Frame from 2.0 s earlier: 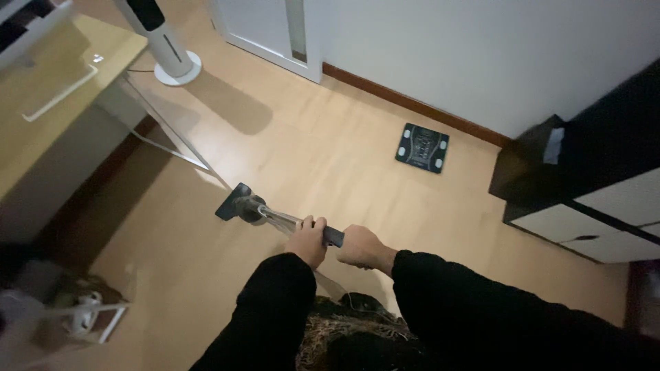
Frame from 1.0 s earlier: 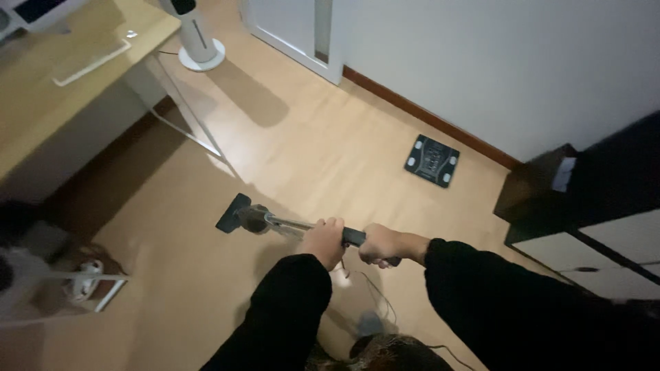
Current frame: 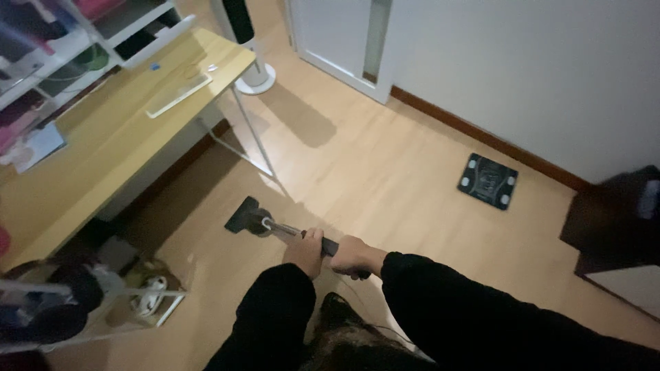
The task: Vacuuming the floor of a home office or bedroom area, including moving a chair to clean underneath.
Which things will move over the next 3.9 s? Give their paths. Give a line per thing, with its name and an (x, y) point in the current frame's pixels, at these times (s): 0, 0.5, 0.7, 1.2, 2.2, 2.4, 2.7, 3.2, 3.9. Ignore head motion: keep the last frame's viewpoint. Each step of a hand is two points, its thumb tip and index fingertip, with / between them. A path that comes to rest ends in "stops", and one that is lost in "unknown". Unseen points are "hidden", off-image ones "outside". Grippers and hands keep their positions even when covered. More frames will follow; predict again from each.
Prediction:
corded stick vacuum cleaner: (280, 229) (369, 264) (395, 270) (366, 272) (220, 258) (234, 260) (281, 291) (356, 345) (262, 345)
left hand: (318, 256)/(315, 242) (420, 273)/(416, 260) (457, 279)/(448, 263) (412, 280)/(416, 266) (271, 271)/(267, 259) (290, 270)/(286, 257) (349, 294)/(336, 280) (431, 341)/(414, 328) (329, 361)/(321, 342)
right hand: (337, 264)/(346, 263) (462, 290)/(469, 285) (497, 295)/(502, 291) (473, 294)/(476, 290) (278, 286)/(287, 283) (302, 286)/(309, 281) (365, 311)/(375, 311) (464, 357)/(475, 354) (344, 368)/outside

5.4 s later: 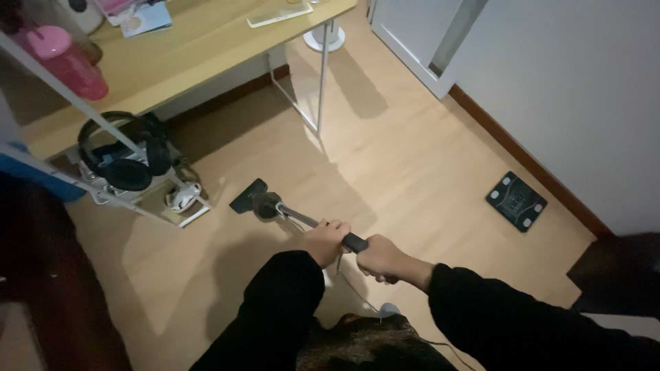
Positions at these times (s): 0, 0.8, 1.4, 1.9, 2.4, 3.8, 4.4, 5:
corded stick vacuum cleaner: (293, 214) (256, 206) (328, 249) (293, 257) (242, 253) (319, 274) (326, 344) outside
left hand: (348, 244)/(345, 233) (310, 240)/(304, 223) (393, 273)/(382, 254) (353, 275)/(346, 260) (297, 274)/(294, 259) (349, 282)/(350, 271) (332, 339)/(337, 313) outside
right hand: (364, 263)/(369, 268) (314, 255)/(321, 261) (430, 287)/(433, 282) (380, 297)/(391, 296) (317, 295)/(322, 293) (379, 308)/(385, 306) (377, 365)/(378, 366) outside

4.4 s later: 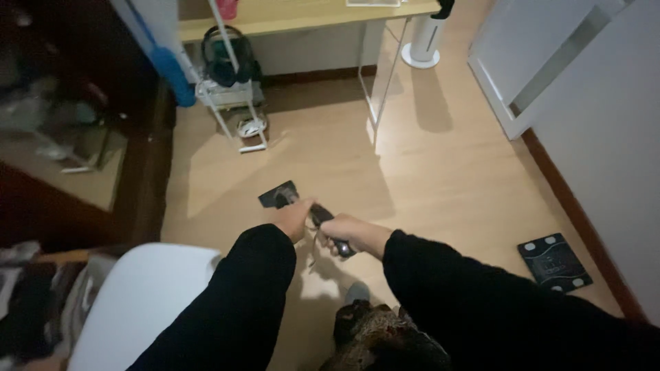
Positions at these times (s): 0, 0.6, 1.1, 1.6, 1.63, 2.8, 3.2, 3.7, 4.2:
corded stick vacuum cleaner: (293, 199) (290, 229) (278, 234) (269, 238) (267, 240) (301, 256) (361, 252) (394, 207) (409, 152)
white chair with wooden legs: (150, 304) (179, 292) (198, 281) (220, 281) (219, 282) (251, 259) (295, 239) (324, 205) (337, 173)
left hand: (302, 219)/(315, 203) (223, 321)/(221, 315) (216, 356)/(219, 338) outside outside (211, 350)/(201, 356) (261, 312)/(251, 310) (302, 245)/(293, 252) (320, 186)/(312, 194)
right hand: (323, 239)/(323, 240) (291, 253)/(288, 237) (260, 267)/(257, 246) (260, 286)/(270, 267) (260, 287)/(270, 268) (294, 296)/(307, 288) (350, 281)/(362, 276) (387, 231)/(398, 229) (402, 174)/(408, 175)

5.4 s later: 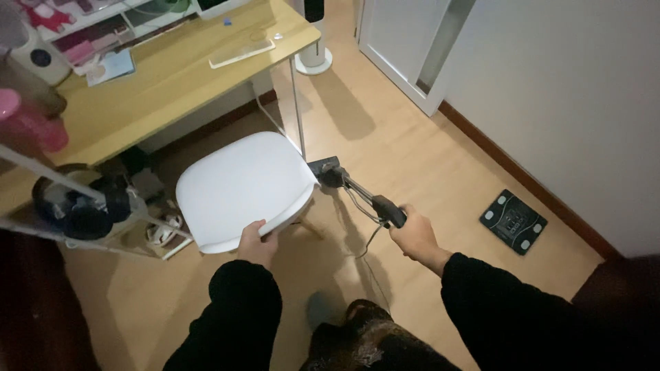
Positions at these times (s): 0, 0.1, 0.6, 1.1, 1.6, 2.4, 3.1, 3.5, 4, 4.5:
corded stick vacuum cleaner: (357, 190) (355, 184) (346, 166) (339, 144) (327, 112) (305, 80) (315, 75) (343, 111) (386, 156) (398, 188)
white chair with wooden legs: (247, 194) (243, 188) (232, 165) (227, 166) (225, 157) (205, 131) (205, 121) (213, 123) stops
left hand: (274, 230)/(266, 223) (269, 221)/(261, 217) (258, 189)/(249, 183) (240, 183)/(247, 186) (244, 189)/(239, 180) (217, 123)/(211, 114) (243, 96)/(234, 98) (334, 136)/(328, 121) (386, 202)/(385, 172) (436, 218)/(435, 208)
right hand: (395, 224)/(397, 208) (398, 226)/(400, 215) (388, 206)/(391, 196) (375, 154)/(380, 154) (352, 97)/(359, 97) (336, 64)/(340, 59) (340, 61)/(345, 59) (357, 123)/(362, 122) (418, 184)/(419, 183) (472, 229)/(465, 221)

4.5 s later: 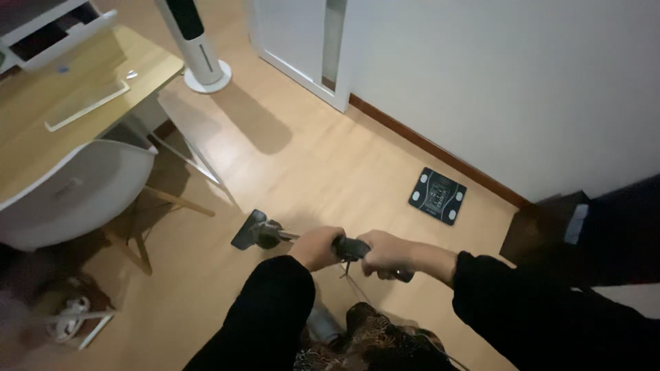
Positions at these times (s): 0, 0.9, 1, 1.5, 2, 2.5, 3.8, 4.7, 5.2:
corded stick vacuum cleaner: (292, 238) (261, 252) (272, 262) (357, 339) (327, 348) (197, 318) outside outside outside
left hand: (341, 256)/(340, 244) (309, 280)/(301, 272) (320, 284)/(312, 276) (419, 351)/(404, 337) (395, 354)/(382, 341) (247, 328)/(248, 315) outside outside outside
right hand: (366, 271)/(360, 262) (312, 302)/(318, 298) (328, 313)/(330, 304) outside outside (257, 367)/(264, 357) outside outside outside

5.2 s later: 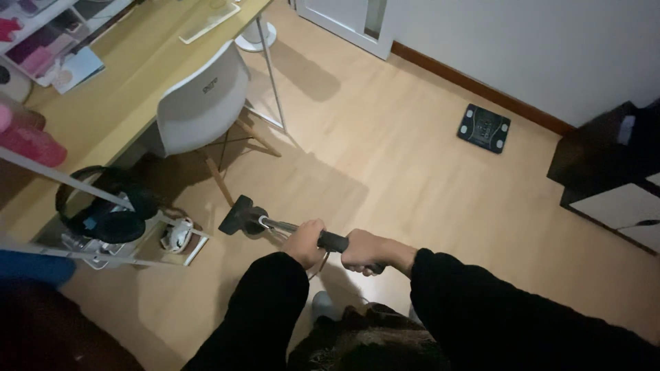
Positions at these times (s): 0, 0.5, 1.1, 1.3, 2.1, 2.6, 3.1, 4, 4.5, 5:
corded stick vacuum cleaner: (278, 226) (311, 256) (421, 316) (425, 317) (269, 306) (251, 317) outside outside outside (243, 366)
left hand: (323, 246)/(322, 233) (357, 271)/(355, 258) (486, 337)/(476, 315) (492, 341)/(481, 316) (318, 312)/(316, 309) (288, 337)/(291, 333) outside outside outside outside
right hand: (351, 264)/(354, 265) (394, 298)/(398, 295) (551, 368)/(554, 362) (557, 368)/(555, 360) (343, 350)/(351, 352) (306, 368)/(321, 368) outside outside outside outside

